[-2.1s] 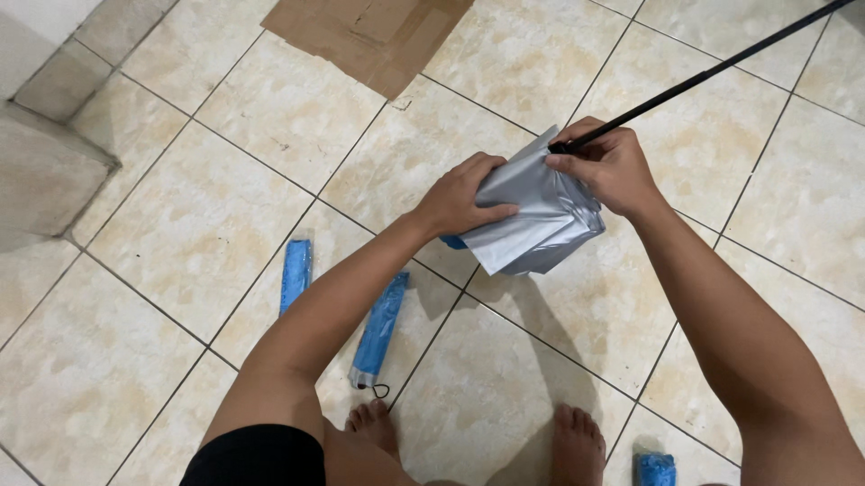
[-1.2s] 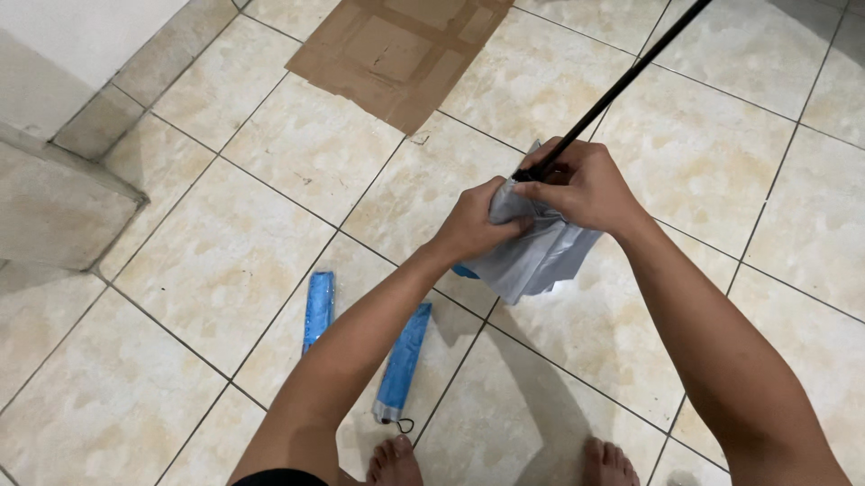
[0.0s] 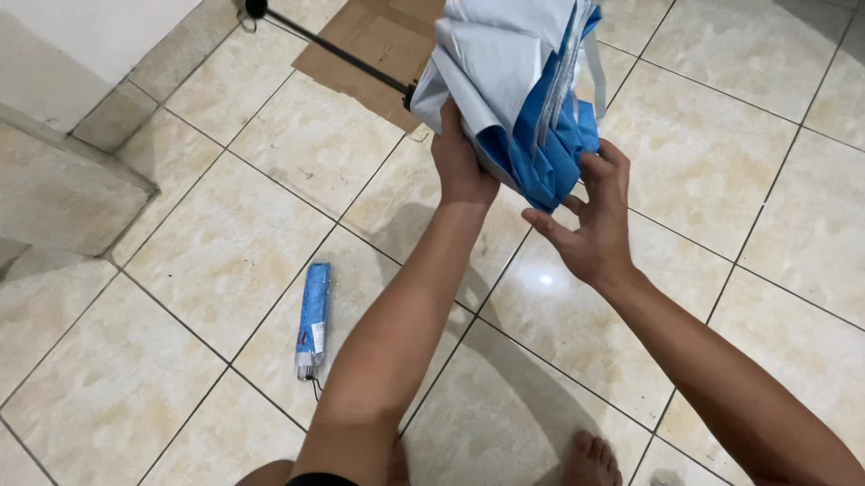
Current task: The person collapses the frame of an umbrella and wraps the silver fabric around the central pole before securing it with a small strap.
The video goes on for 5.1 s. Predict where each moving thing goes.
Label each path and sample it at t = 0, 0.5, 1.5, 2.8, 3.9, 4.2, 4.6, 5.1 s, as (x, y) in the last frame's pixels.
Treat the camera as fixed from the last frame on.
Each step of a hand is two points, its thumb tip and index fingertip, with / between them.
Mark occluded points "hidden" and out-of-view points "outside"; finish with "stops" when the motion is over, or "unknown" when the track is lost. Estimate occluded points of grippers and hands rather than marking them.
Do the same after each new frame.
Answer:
silver and blue folding umbrella: (503, 92) (472, 186) (469, 166) (491, 190) (486, 175) (495, 175) (481, 180) (523, 193)
left hand: (457, 93)/(463, 97) (442, 191)/(448, 195) (433, 179)/(448, 166) (432, 176)/(442, 168) (453, 176)/(454, 175) (463, 172)/(461, 172) (454, 180)/(450, 179) (515, 196)/(492, 181)
right hand: (523, 212)/(571, 159) (512, 236)/(533, 211) (522, 219)/(544, 205) (557, 188)/(561, 164) (536, 209)/(533, 207) (549, 200)/(544, 218) (534, 212)/(552, 183) (535, 181)/(542, 164)

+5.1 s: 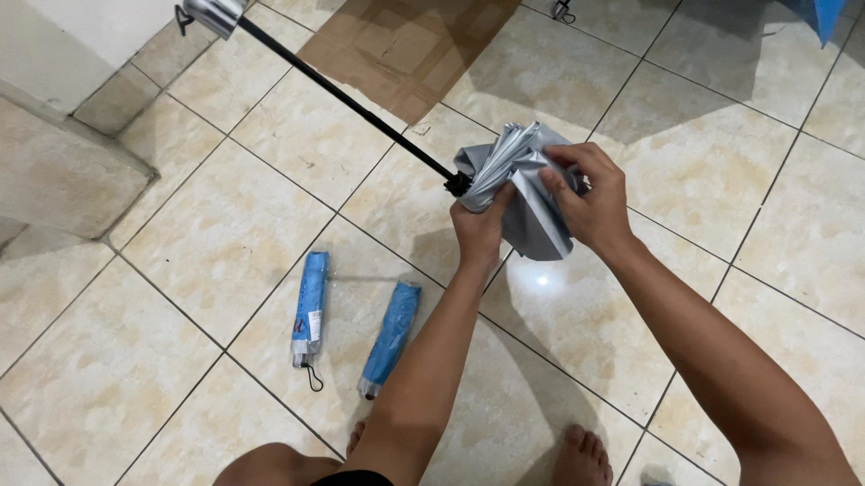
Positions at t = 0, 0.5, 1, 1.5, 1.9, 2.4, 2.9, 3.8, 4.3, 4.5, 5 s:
silver and blue folding umbrella: (524, 182) (523, 196) (526, 208) (525, 196) (473, 171) (493, 159) (482, 161) (505, 218) (478, 233) (465, 236) (421, 227)
left hand: (517, 186)/(494, 171) (515, 188)/(501, 176) (518, 189)/(511, 185) (495, 178)/(495, 175) (433, 155)/(439, 175) (461, 163)/(472, 163) (445, 157)/(447, 158) (470, 204)/(461, 212) (432, 216)/(422, 233) (428, 235)/(416, 236) (394, 213)/(380, 227)
right hand: (538, 168)/(545, 152) (548, 151)/(542, 157) (544, 154)/(550, 161) (571, 140)/(576, 144) (493, 245)/(504, 236) (528, 160)/(539, 162) (520, 154)/(520, 151) (539, 217)/(536, 211) (516, 231)/(511, 227) (509, 235)/(507, 230) (458, 217)/(453, 212)

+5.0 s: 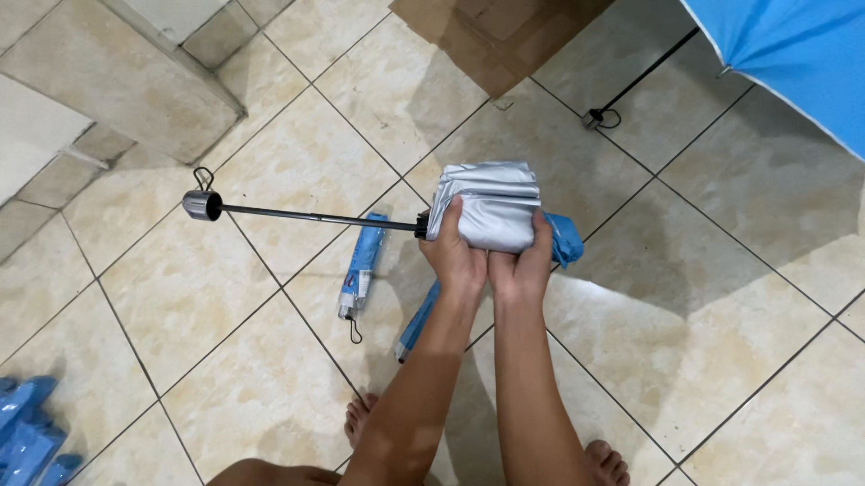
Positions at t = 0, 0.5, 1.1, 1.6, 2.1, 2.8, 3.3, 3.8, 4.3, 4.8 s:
silver and blue folding umbrella: (489, 209) (456, 206) (472, 196) (470, 199) (493, 194) (494, 198) (486, 231) (484, 252) (478, 257) (486, 261)
left hand: (464, 192)/(447, 202) (414, 201)/(410, 201) (418, 186)/(422, 191) (423, 184)/(424, 195) (451, 179)/(445, 191) (442, 173)/(436, 188) (446, 195)/(429, 204) (451, 220)/(434, 219) stops
right hand: (530, 205)/(525, 198) (500, 203)/(502, 191) (523, 194)/(522, 184) (522, 190)/(519, 184) (517, 193)/(526, 179) (597, 251)/(603, 187) (578, 209)/(587, 212) (580, 222)/(595, 227) (571, 217)/(588, 218) (556, 192)/(568, 193)

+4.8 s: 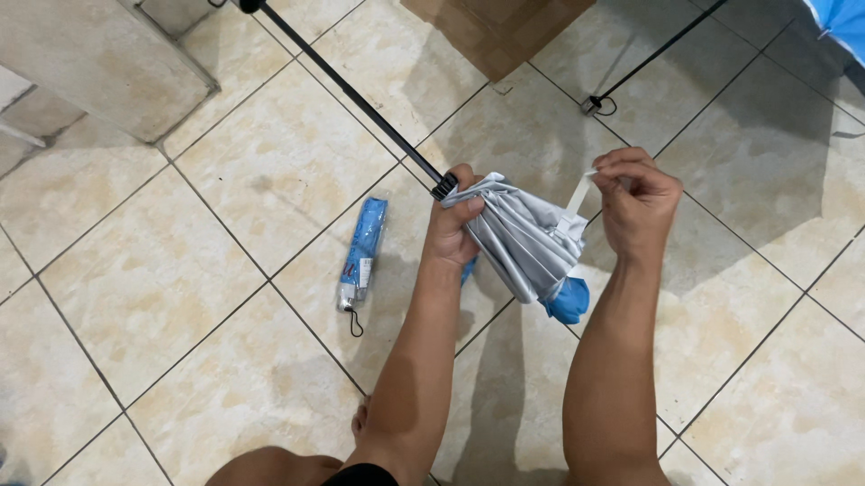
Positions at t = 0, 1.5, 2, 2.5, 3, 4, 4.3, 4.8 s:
silver and blue folding umbrella: (520, 240) (570, 174) (562, 197) (550, 201) (545, 186) (509, 166) (515, 166) (511, 210)
left hand: (490, 201)/(464, 197) (533, 213)/(541, 187) (532, 218)/(540, 182) (520, 219)/(520, 204) (522, 216)/(518, 212) (478, 181)/(477, 184) (469, 168)/(471, 175) (490, 181)/(491, 186)
right hand: (586, 170)/(600, 171) (610, 176)/(623, 172) (577, 189)/(600, 174) (598, 261)/(627, 139) (584, 196)/(560, 200) (530, 237)/(503, 207) (526, 207)/(518, 210) (523, 203)/(529, 205)

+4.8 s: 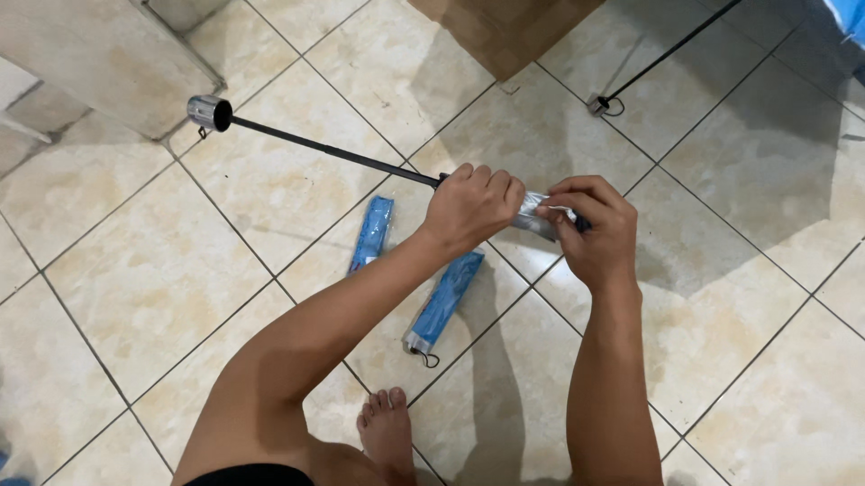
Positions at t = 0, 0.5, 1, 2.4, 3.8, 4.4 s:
silver and blue folding umbrella: (524, 211) (508, 227) (463, 237) (485, 235) (527, 202) (531, 217)
left hand: (503, 182)/(504, 187) (498, 196)/(490, 199) (477, 243)/(435, 252) (481, 246)/(475, 213) (530, 203)/(508, 213) (537, 210)/(530, 231)
right hand: (538, 204)/(543, 206) (520, 222)/(526, 218) (483, 238)/(481, 245) (497, 247)/(495, 221) (572, 192)/(572, 195) (567, 213)/(569, 209)

